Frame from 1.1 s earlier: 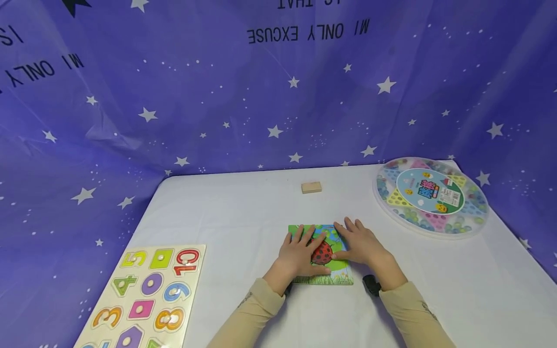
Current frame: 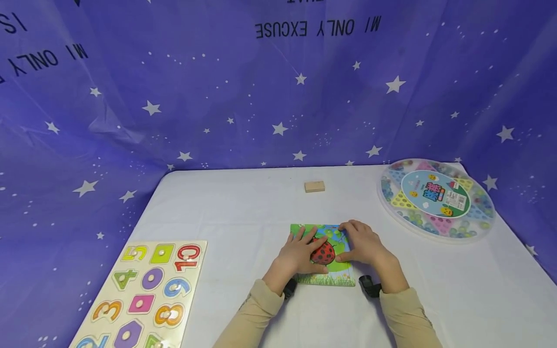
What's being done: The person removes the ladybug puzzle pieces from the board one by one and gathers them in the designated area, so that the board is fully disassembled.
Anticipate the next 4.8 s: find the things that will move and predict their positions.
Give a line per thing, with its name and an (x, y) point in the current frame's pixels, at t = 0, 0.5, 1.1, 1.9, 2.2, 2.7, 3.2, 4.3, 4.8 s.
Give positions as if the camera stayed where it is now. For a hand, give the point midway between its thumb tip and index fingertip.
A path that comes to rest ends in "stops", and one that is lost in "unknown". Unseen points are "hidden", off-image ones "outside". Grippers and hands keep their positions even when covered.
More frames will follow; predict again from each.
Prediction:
blue and green corner puzzle piece: (337, 233) (337, 233) (336, 233) (337, 233) (337, 233) (339, 233) (388, 238) (401, 239) (402, 241)
right hand: (336, 245) (337, 245) (337, 245) (338, 243) (340, 239) (343, 235) (391, 237) (394, 231) (335, 238)

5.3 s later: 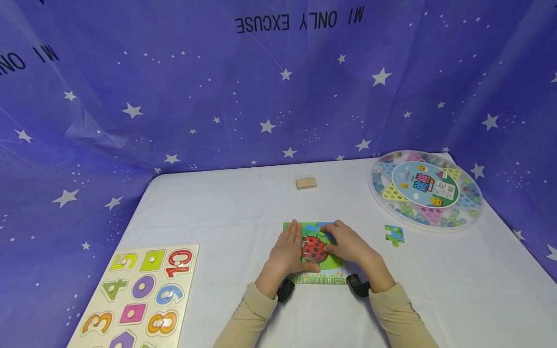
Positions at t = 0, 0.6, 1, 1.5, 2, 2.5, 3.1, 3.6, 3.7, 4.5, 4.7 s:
blue, green and red edge puzzle piece: (313, 231) (313, 232) (311, 231) (312, 231) (311, 231) (311, 231) (312, 231) (316, 230) (324, 228) (370, 230) (370, 232)
right hand: (321, 241) (321, 234) (320, 236) (320, 235) (320, 234) (320, 236) (321, 234) (326, 231) (334, 229) (380, 226) (379, 226)

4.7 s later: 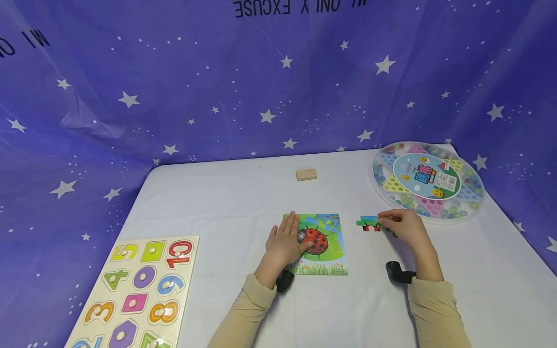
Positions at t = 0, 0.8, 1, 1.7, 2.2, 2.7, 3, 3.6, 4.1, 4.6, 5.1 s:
green corner puzzle piece: hidden (295, 221) (295, 221) (293, 222) (293, 222) (304, 221) (338, 214) (349, 222) stops
right hand: (380, 218) (308, 228) (303, 237) (300, 226) (298, 223) (307, 223) (338, 217) (352, 218) (351, 216) (335, 226) (333, 245)

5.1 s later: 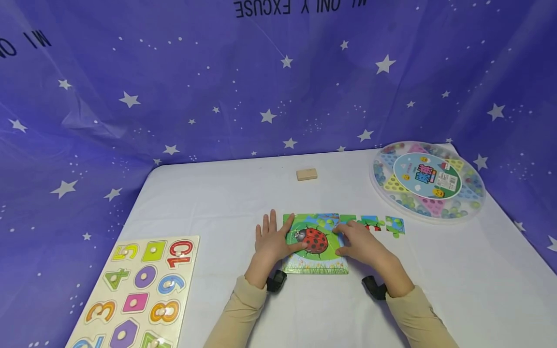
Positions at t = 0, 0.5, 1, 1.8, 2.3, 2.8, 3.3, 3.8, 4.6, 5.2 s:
red and lime green puzzle piece: (332, 242) (331, 240) (330, 239) (394, 237) (399, 249) stops
right hand: (334, 244) (333, 243) (338, 242) (401, 237) (408, 251) (409, 243) (347, 233) (321, 244) (317, 240) (330, 235)

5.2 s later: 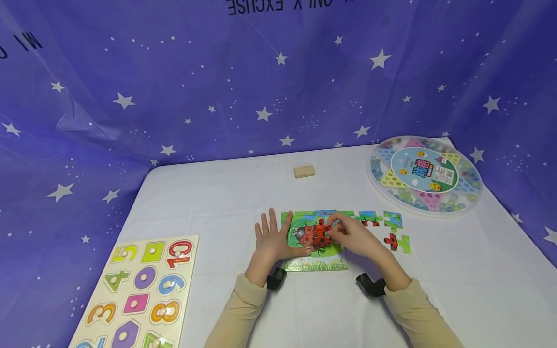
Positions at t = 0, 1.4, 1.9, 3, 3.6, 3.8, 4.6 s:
red black-spotted center puzzle piece: (321, 234) (371, 241) hidden (371, 242) stops
right hand: (328, 232) (374, 232) (328, 237) (299, 240) stops

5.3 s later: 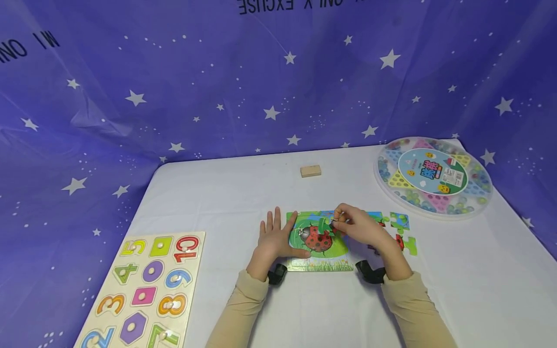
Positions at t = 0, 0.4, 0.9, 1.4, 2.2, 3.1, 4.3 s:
green ladybug-head puzzle piece: (326, 227) (353, 232) stops
right hand: (333, 225) (360, 228) (359, 230) (359, 230) (360, 234) (335, 259) (334, 259)

